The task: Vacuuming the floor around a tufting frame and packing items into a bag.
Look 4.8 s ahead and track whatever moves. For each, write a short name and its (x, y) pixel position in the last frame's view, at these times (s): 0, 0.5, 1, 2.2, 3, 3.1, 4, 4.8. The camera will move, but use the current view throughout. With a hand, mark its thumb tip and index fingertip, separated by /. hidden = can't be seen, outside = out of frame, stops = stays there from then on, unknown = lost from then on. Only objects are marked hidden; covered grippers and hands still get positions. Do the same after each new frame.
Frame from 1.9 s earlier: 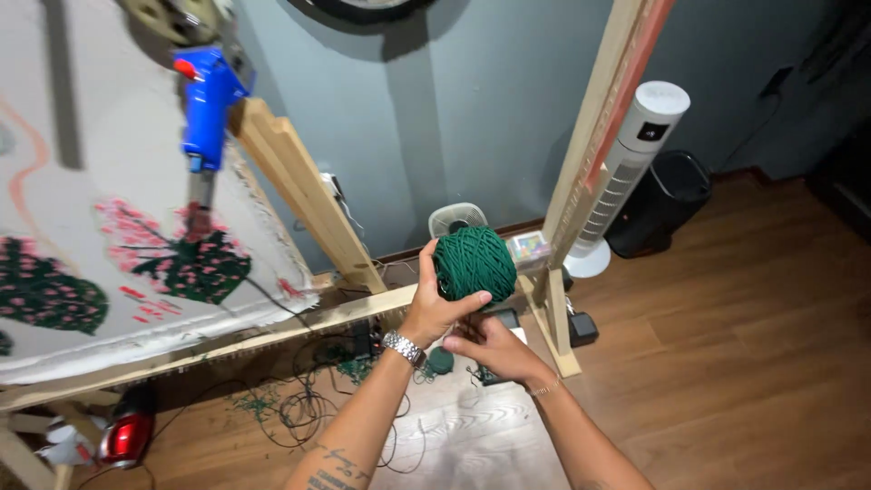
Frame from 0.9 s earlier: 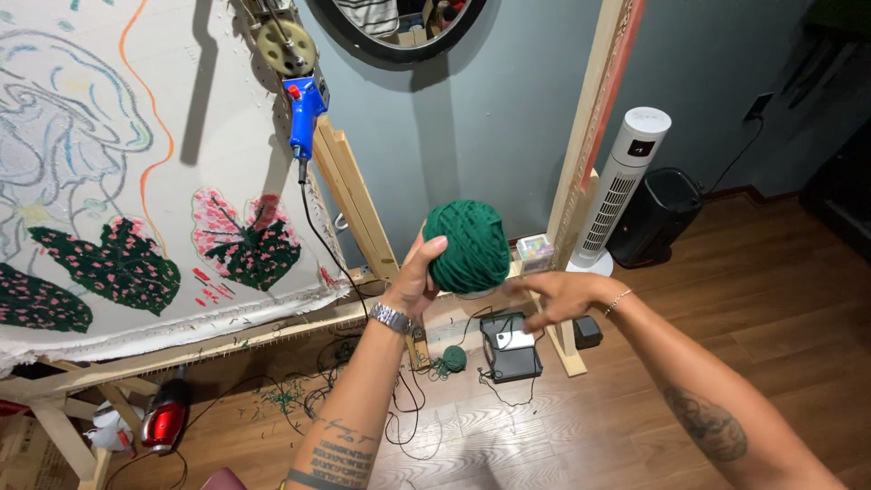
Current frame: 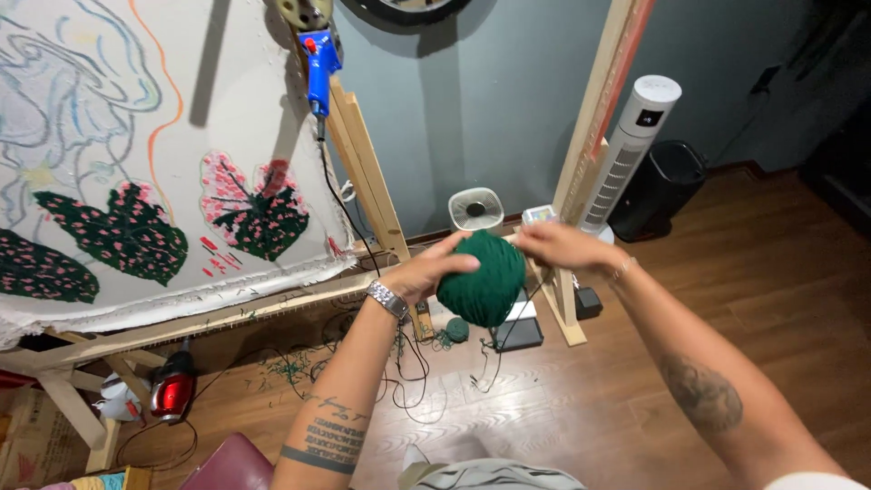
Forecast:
dark green yarn ball: (482, 279) (475, 306) (454, 269) (443, 231) (438, 219) (447, 212) (501, 241) (503, 221)
left hand: (475, 260)/(487, 238) (478, 292)/(475, 273) (453, 254)/(436, 247) (436, 205)/(440, 213) (436, 203)/(413, 194) (433, 188)/(428, 195) (491, 227)/(478, 232) (463, 303)/(460, 308)
right hand: (512, 245)/(509, 262) (495, 274)/(490, 280) (482, 266)/(482, 282) (454, 227)/(459, 242) (458, 215)/(458, 225) (460, 215)/(455, 226) (498, 238)/(511, 233) (523, 263)/(528, 261)

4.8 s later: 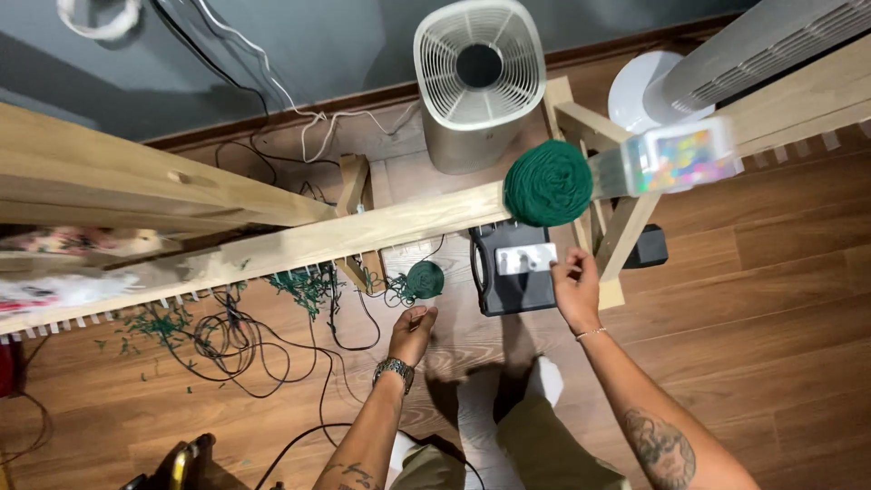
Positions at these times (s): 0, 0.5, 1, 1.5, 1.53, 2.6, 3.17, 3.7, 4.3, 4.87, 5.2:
gray-green yarn ball: (425, 279) (425, 279) (425, 279) (425, 279) (425, 279) (425, 279) (425, 279) (444, 271) (448, 277) (439, 295) (488, 286)
white power bank: (525, 259) (515, 255) (446, 263) (422, 280) (421, 281) (423, 318) (460, 265) (505, 235) (567, 258) stops
black plastic case: (516, 272) (516, 272) (526, 259) (518, 253) (518, 253) (518, 253) (518, 253) (518, 253) (529, 254) (555, 251) (564, 273)
black charging cable: (440, 245) (440, 245) (440, 245) (433, 240) (433, 241) (429, 252) (458, 237) stops
left hand: (433, 309)/(427, 309) (462, 294)/(457, 290) (458, 270)/(447, 259) (432, 292)/(426, 275) (431, 293)/(426, 276) (438, 313)/(438, 304) (467, 257)/(470, 260) (465, 284)/(434, 246) (460, 297)/(440, 261) (453, 311)/(426, 281) (496, 302)/(468, 264)
right hand: (565, 256)/(574, 245) (529, 275)/(524, 239) (504, 212)/(513, 196) (441, 256)/(439, 258) (438, 259)/(434, 259) (424, 282)/(426, 285) (458, 296)/(475, 247) (497, 261)/(515, 227) (498, 279)/(504, 262) (524, 307)/(510, 268) (511, 296)/(507, 262)

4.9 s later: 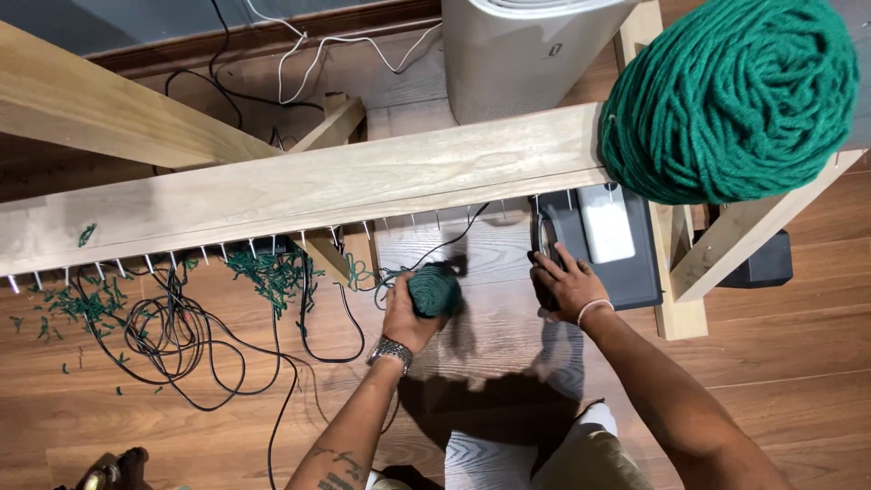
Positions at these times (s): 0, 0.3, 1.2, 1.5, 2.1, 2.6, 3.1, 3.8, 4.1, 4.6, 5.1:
gray-green yarn ball: (434, 291) (495, 296) hidden hidden hidden hidden hidden hidden hidden hidden hidden
black plastic case: (602, 250) (617, 288) stops
left hand: (446, 319)/(413, 273) (505, 323)/(469, 258) unknown
right hand: (545, 321)/(532, 266) (529, 309)/(528, 259) unknown

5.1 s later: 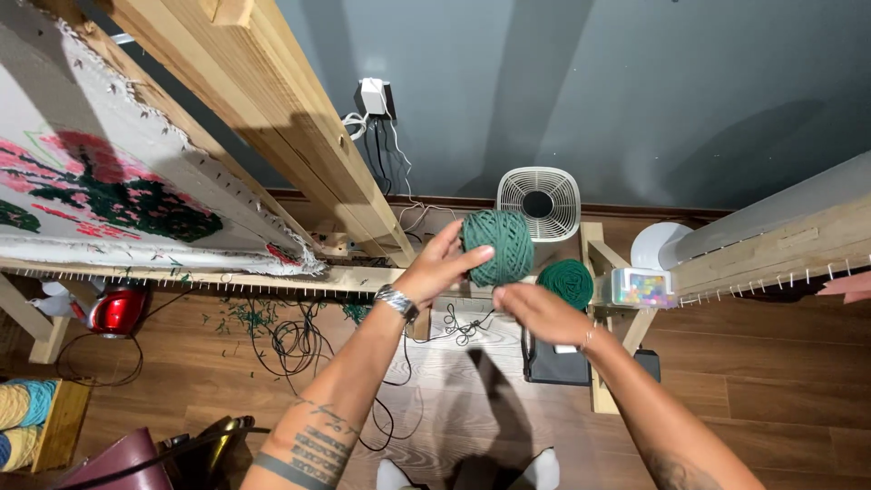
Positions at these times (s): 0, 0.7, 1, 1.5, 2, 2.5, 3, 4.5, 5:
gray-green yarn ball: (497, 248) (501, 301) (496, 322) (492, 270) (471, 280) (478, 300) (488, 324) (505, 258) (495, 283)
left hand: (483, 254)/(493, 229) (481, 307)/(508, 278) (484, 320)/(496, 283) (477, 285)/(494, 257) (473, 284)/(464, 250) (482, 311)/(466, 267) (475, 327)/(489, 303) (409, 254)/(412, 257) (375, 294)/(377, 307)
right hand: (500, 290)/(499, 295) (525, 263)/(516, 273) (538, 264)/(541, 287) (502, 304)/(498, 302) (494, 333)/(492, 346) (500, 335)/(496, 345) (517, 309)/(507, 305) (513, 286)/(516, 232) (473, 299)/(470, 262)

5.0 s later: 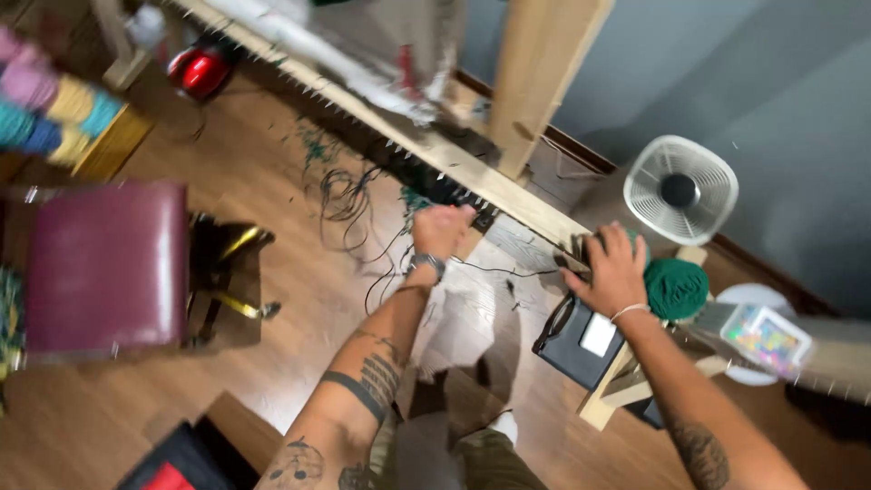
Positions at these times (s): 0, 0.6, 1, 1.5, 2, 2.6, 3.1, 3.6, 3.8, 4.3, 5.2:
maroon swivel chair: (106, 268) (106, 268) (141, 247) (138, 245) (76, 348) outside outside hidden hidden hidden hidden
red handheld vacuum cleaner: (203, 69) (203, 69) (203, 69) (203, 69) (203, 69) (203, 69) (203, 69) (203, 69) (203, 69) (232, 34) (126, 58)
left hand: (471, 211)/(465, 224) (214, 385)/(218, 384) outside outside outside outside outside (71, 89)/(70, 114) (134, 68)/(139, 77) (232, 47)/(229, 41) (113, 46)/(96, 60)
right hand: (565, 275)/(588, 240) (371, 370)/(385, 346) (230, 298)/(257, 263) (188, 300)/(222, 273) (158, 376)/(208, 351) (24, 424)/(62, 384) (170, 217)/(184, 206) (193, 103)/(211, 103) (216, 85)/(226, 90) (294, 122)/(299, 124) (253, 84)/(256, 92)

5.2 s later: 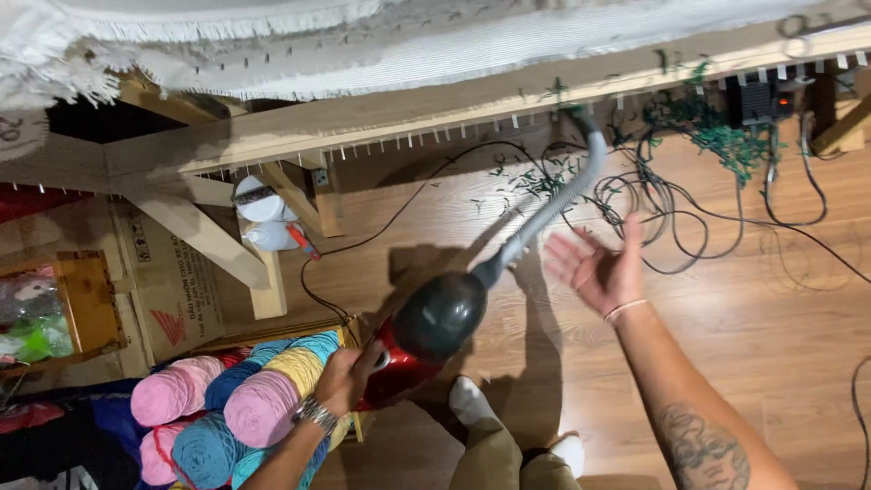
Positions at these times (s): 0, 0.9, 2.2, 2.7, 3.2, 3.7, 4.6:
red handheld vacuum cleaner: (415, 340) (538, 360) (626, 339) (649, 350) (538, 360) (590, 411) (667, 455)
left hand: (375, 343)/(367, 376) (453, 362)/(402, 363) (467, 357)/(428, 387) (447, 361)/(416, 388) (433, 368)/(398, 402) (427, 379)/(386, 390) (449, 378)/(402, 415)
right hand: (637, 216)/(572, 229) outside/(870, 189) (825, 179)/(792, 164) (728, 142)/(703, 128) (718, 133)/(713, 158) (582, 172)/(584, 165) (655, 133)/(654, 109)

